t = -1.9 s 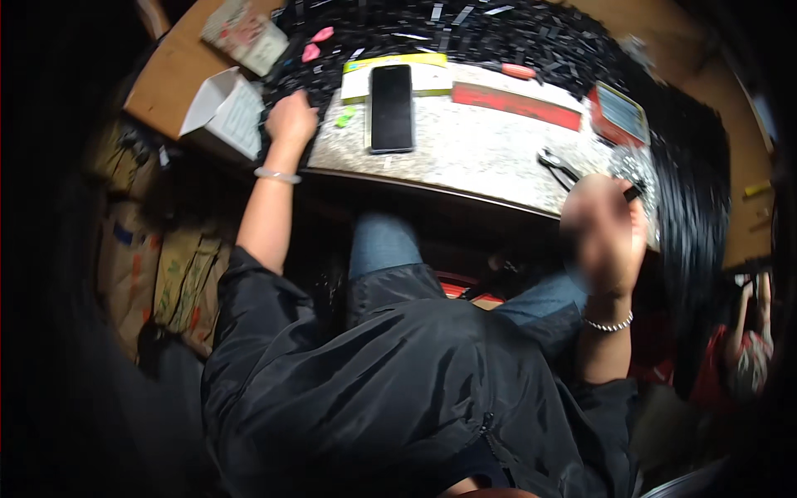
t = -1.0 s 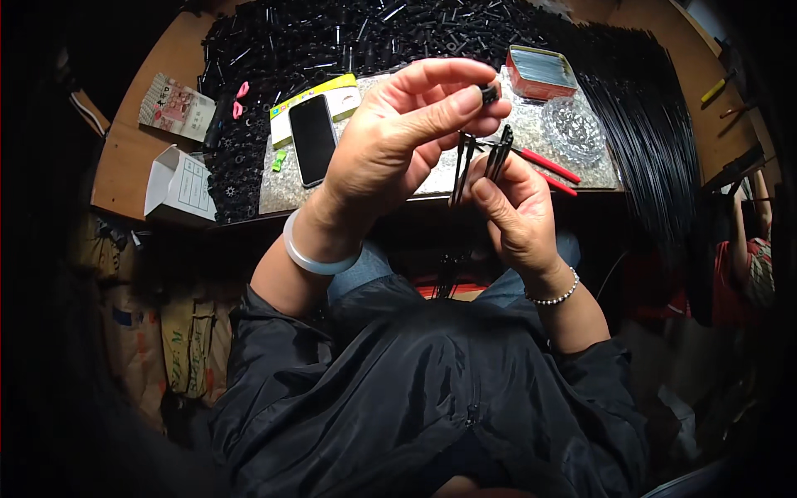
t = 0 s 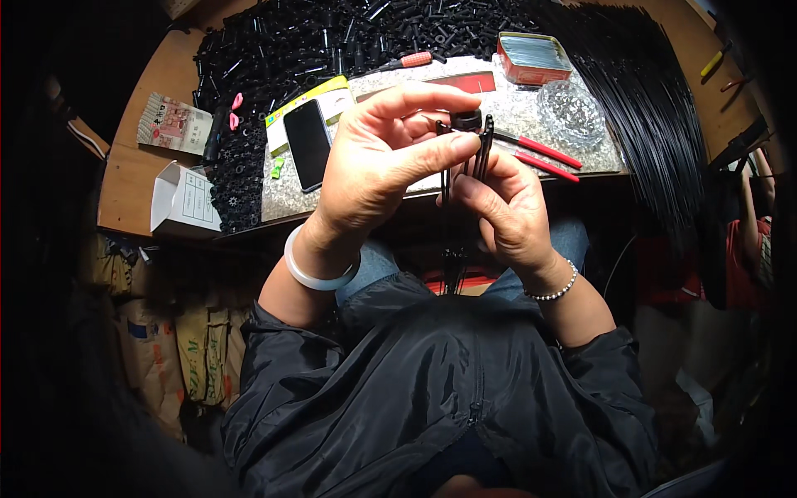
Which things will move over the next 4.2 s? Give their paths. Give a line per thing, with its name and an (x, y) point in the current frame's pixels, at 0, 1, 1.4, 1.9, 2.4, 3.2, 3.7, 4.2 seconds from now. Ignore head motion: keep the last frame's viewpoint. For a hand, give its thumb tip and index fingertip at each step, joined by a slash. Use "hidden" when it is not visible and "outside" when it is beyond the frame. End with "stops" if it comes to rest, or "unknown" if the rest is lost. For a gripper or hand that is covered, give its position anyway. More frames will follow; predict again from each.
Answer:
black umbrella rib assembly with runner: (461, 205) (457, 215) (464, 210) (458, 221) (461, 219) (429, 172) (415, 200) (388, 167)
round black plastic notch cap: (466, 121) (473, 147) (466, 128) (455, 124) (451, 139) (420, 141) (412, 181) (387, 152)
left hand: (458, 143)/(472, 97) (445, 168)/(453, 133) (454, 145)/(434, 46) (457, 157)/(466, 103) (464, 166)/(478, 108) (470, 145)/(478, 115) (453, 160)/(456, 133) (415, 121)/(436, 118)
right hand: (459, 185)/(454, 169) (479, 191)/(447, 183) (463, 182)/(464, 186) (468, 181)/(462, 175) (461, 199)/(432, 228) (428, 195)/(421, 178) (440, 203)/(450, 179) (534, 168)/(540, 161)

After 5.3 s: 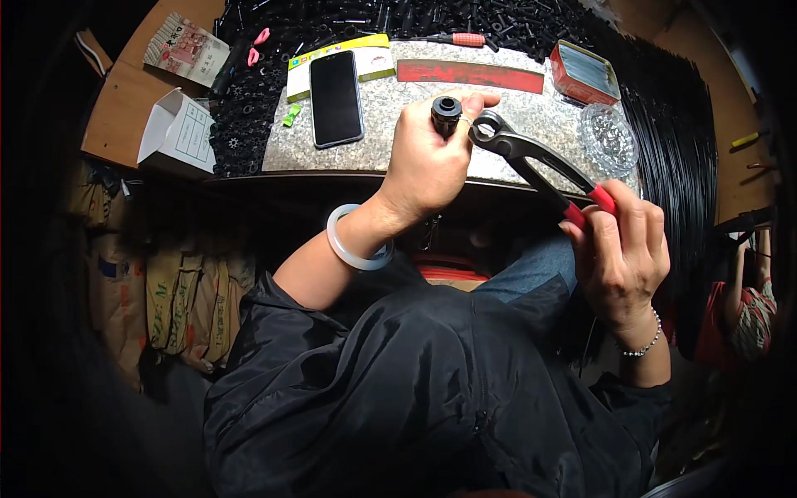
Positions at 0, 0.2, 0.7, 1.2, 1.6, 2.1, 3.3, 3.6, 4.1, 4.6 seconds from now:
red-handled pincers: (548, 174) (547, 175) (519, 210) (530, 247) (526, 210) (593, 139) (553, 249) (559, 242) (527, 293) (518, 283)
black umbrella rib assembly with runner: (445, 129) (445, 132) (447, 152) (457, 170) (458, 168) (439, 162) (485, 202) (481, 204) (480, 196) (473, 192)
round black plastic notch cap: (446, 108) (447, 111) (452, 133) (463, 152) (462, 149) (442, 148) (489, 184) (487, 186) (484, 179) (477, 175)
left hand: (481, 98)/(496, 108) (481, 100)/(496, 107) (492, 118)/(508, 121) (505, 139)/(519, 132) (501, 138)/(514, 129) (485, 131)/(501, 127) (535, 172)/(545, 167) (530, 176)/(537, 176) (535, 160)/(549, 155) (527, 162)/(541, 154)
right hand: (571, 217)/(598, 213) (570, 218)/(600, 212) (538, 284)/(535, 223) (543, 307)/(527, 274) (547, 256)/(534, 204) (598, 168)/(603, 171) (548, 177)/(562, 163) (545, 172)/(559, 161) (495, 220)/(520, 191) (491, 221)/(511, 185)

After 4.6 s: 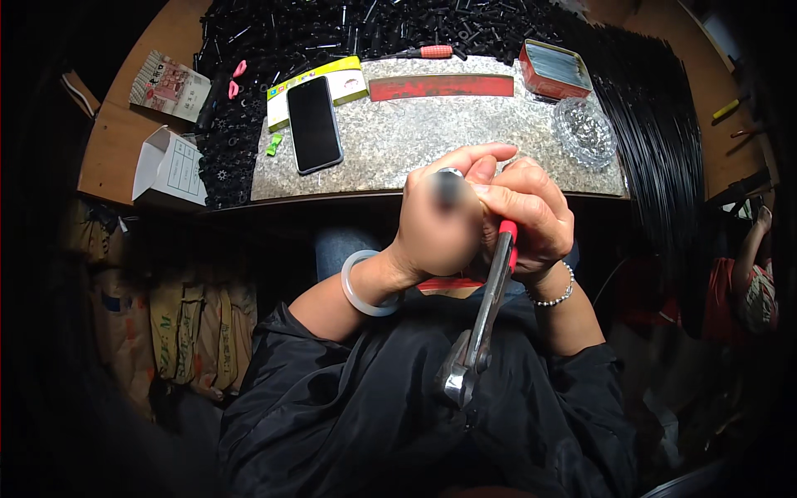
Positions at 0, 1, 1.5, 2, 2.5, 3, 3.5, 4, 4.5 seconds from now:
red-handled pincers: (494, 284) (524, 214) (540, 219) (534, 212) (525, 161) (531, 153) stops
black umbrella rib assembly with runner: (445, 202) (412, 176) (439, 180) (432, 175) (403, 159) (411, 186) (406, 212) (391, 213) (519, 174)
round black plastic notch cap: (447, 184) (412, 156) (441, 161) (434, 154) (396, 132) (405, 163) (400, 188) (385, 188) (362, 186)
left hand: (493, 166)/(509, 156) (454, 135)/(476, 130) (479, 136)/(496, 132) (475, 130)/(489, 126) (472, 126)/(493, 120) (476, 163)/(491, 166) (476, 175)/(490, 174) (452, 178)/(462, 178) (497, 246)/(445, 102)
right hand: (463, 228)/(477, 191) (534, 262)/(506, 222) (554, 269)/(545, 260) (553, 246)/(560, 249) (526, 180)/(540, 157) (612, 490)/(635, 460) outside/(589, 487) (600, 329)/(622, 297) (472, 249)/(477, 238)

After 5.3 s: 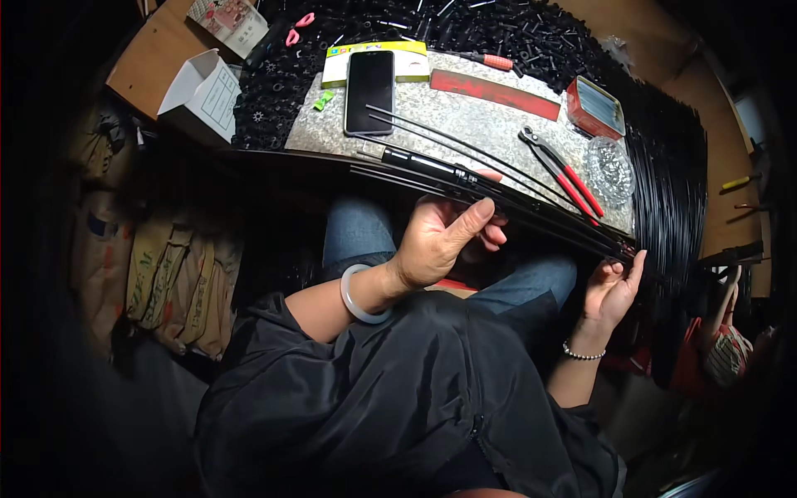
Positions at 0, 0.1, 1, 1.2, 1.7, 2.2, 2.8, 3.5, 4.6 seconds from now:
red-handled pincers: (562, 174) (562, 174) (562, 174) (562, 174) (560, 169) (570, 198) (564, 222) (573, 182) (572, 170)
black umbrella rib assembly with runner: (492, 197) (487, 193) (393, 167) (374, 131) (507, 99) (480, 105) (479, 129) (331, 162) hidden
left hand: (487, 204)/(497, 179) (481, 199)/(490, 197) (340, 118)/(364, 46) (342, 109)/(359, 50) (533, 148)/(533, 122) (516, 133)/(517, 113) (507, 150)/(510, 122) (217, 87)/(237, 40) (280, 302)/(291, 306)
right hand: (646, 253)/(632, 253) (645, 252)/(629, 252) (514, 243)/(490, 266) (553, 218)/(569, 213) (581, 203)/(589, 199) (578, 259)/(571, 255) (592, 291)/(589, 292) (593, 217)/(594, 225) (582, 185)/(588, 177)

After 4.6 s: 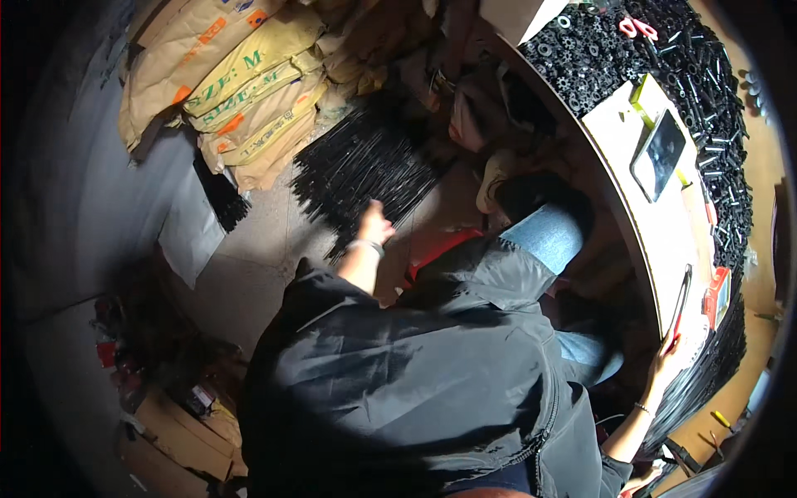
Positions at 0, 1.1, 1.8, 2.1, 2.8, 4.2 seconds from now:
bunch of thin black umbrella ribs: hidden hidden (719, 401) (740, 390) (745, 345) (740, 328)
left hand: (371, 201)/(372, 208) (610, 278)/(611, 275) (615, 294)/(615, 291) (673, 342)/(688, 340) (736, 336)/(742, 309) (758, 318)/(758, 311)
right hand: (672, 331)/(678, 329) (682, 412)/(683, 414) (710, 409)/(705, 412) (730, 399)/(722, 407) (712, 397)/(710, 385) (685, 373)/(684, 374)

